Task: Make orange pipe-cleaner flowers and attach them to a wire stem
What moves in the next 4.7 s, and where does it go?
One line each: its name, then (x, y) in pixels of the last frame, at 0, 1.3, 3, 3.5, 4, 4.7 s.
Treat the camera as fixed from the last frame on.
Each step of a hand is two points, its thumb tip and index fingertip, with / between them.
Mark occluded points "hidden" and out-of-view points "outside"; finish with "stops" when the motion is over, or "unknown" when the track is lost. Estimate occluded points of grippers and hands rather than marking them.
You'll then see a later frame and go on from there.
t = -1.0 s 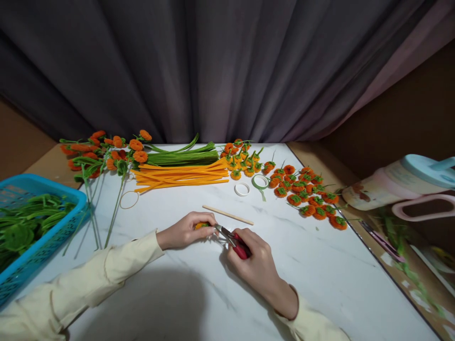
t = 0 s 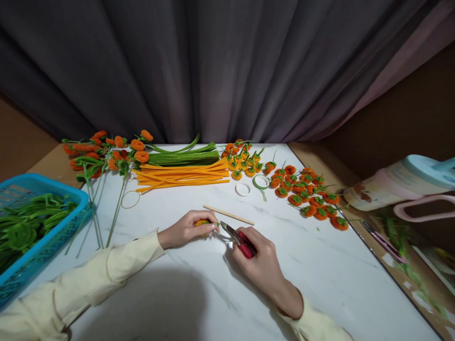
red-handled pliers: (240, 240) (241, 240) hidden hidden (415, 271) (415, 271)
left hand: (217, 226)/(216, 232) (217, 226)/(218, 229) (208, 206)/(213, 204) (201, 221)/(215, 207) (201, 226)/(220, 211) (212, 220)/(220, 206)

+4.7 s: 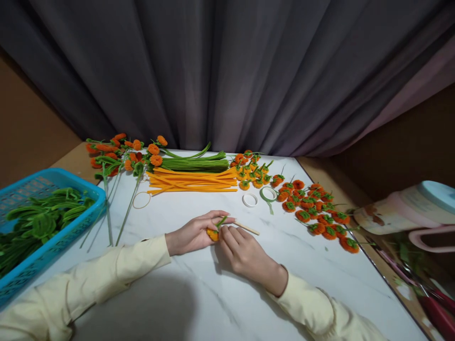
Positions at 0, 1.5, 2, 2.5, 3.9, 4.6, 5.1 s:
yellow-orange pipe-cleaner flower head: (214, 233) (220, 230) (219, 228) (219, 226) (226, 228) stops
left hand: (220, 229)/(228, 215) (213, 235)/(220, 231) (219, 240)/(220, 225) (219, 233)/(224, 220) (221, 229)/(220, 223) (219, 232)/(222, 226) (221, 239)/(226, 211)
right hand: (225, 241)/(220, 236) (227, 236)/(223, 233) (227, 236)/(222, 228) (224, 234)/(221, 222) (225, 235)/(225, 222) (225, 238)/(225, 225) (228, 233)/(225, 221)

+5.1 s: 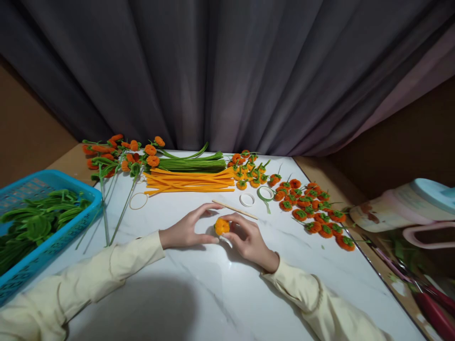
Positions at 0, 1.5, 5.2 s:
left hand: (217, 238)/(222, 211) (219, 222)/(218, 207) unknown

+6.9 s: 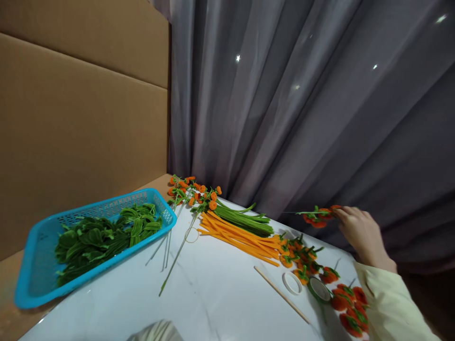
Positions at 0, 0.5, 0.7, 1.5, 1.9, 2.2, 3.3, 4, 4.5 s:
wire stem with orange flowers: (317, 215) (313, 242) (311, 257) outside outside outside outside outside outside

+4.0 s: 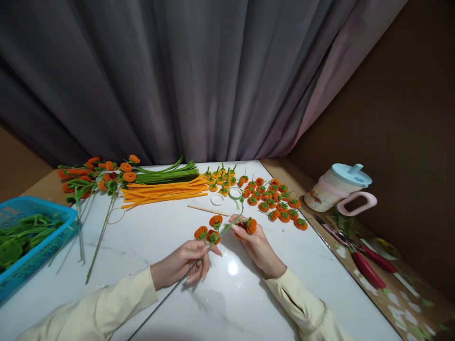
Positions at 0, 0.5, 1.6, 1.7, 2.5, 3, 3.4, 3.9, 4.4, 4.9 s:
wire stem with orange flowers: (214, 236) (214, 236) (218, 240) (218, 240) (216, 235) (211, 221) (206, 224) (205, 225) (202, 227) (201, 225)
left hand: (212, 248)/(219, 256) (208, 250)/(214, 258) (212, 245)/(207, 263) (212, 246)/(207, 264) (229, 220)/(227, 220) (221, 208)/(219, 219) (214, 214)/(211, 221) (214, 211)/(223, 209) (215, 209)/(216, 212) (215, 208)/(217, 211)
right hand: (235, 225)/(232, 224) (235, 226)/(232, 227) (236, 225)/(234, 223) (236, 225)/(233, 223) (232, 220)/(232, 220) (234, 200)/(238, 208) (233, 193)/(230, 191) (223, 197)/(225, 205) (221, 201)/(221, 202) (227, 201)/(222, 197)

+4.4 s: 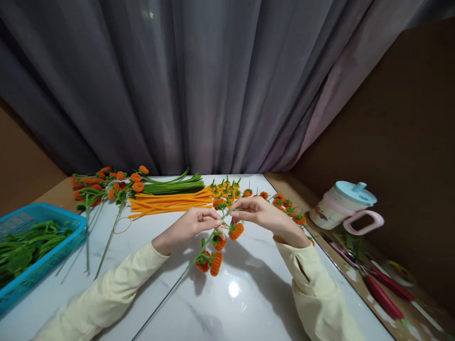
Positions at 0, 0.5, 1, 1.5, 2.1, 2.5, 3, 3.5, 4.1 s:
left hand: (224, 222)/(224, 226) (223, 221)/(225, 225) (226, 224)/(229, 231) (221, 218)/(224, 216) (218, 216)/(225, 217) (221, 220)/(220, 209) (222, 224)/(221, 209) (218, 229)/(224, 216) (217, 219)/(220, 211)
right hand: (230, 215)/(229, 216) (235, 215)/(230, 211) (226, 216)/(230, 221) (233, 214)/(232, 221) (223, 218)/(223, 228) (227, 217)/(224, 228) (231, 214)/(225, 224) (233, 217)/(225, 227) (239, 224)/(226, 230)

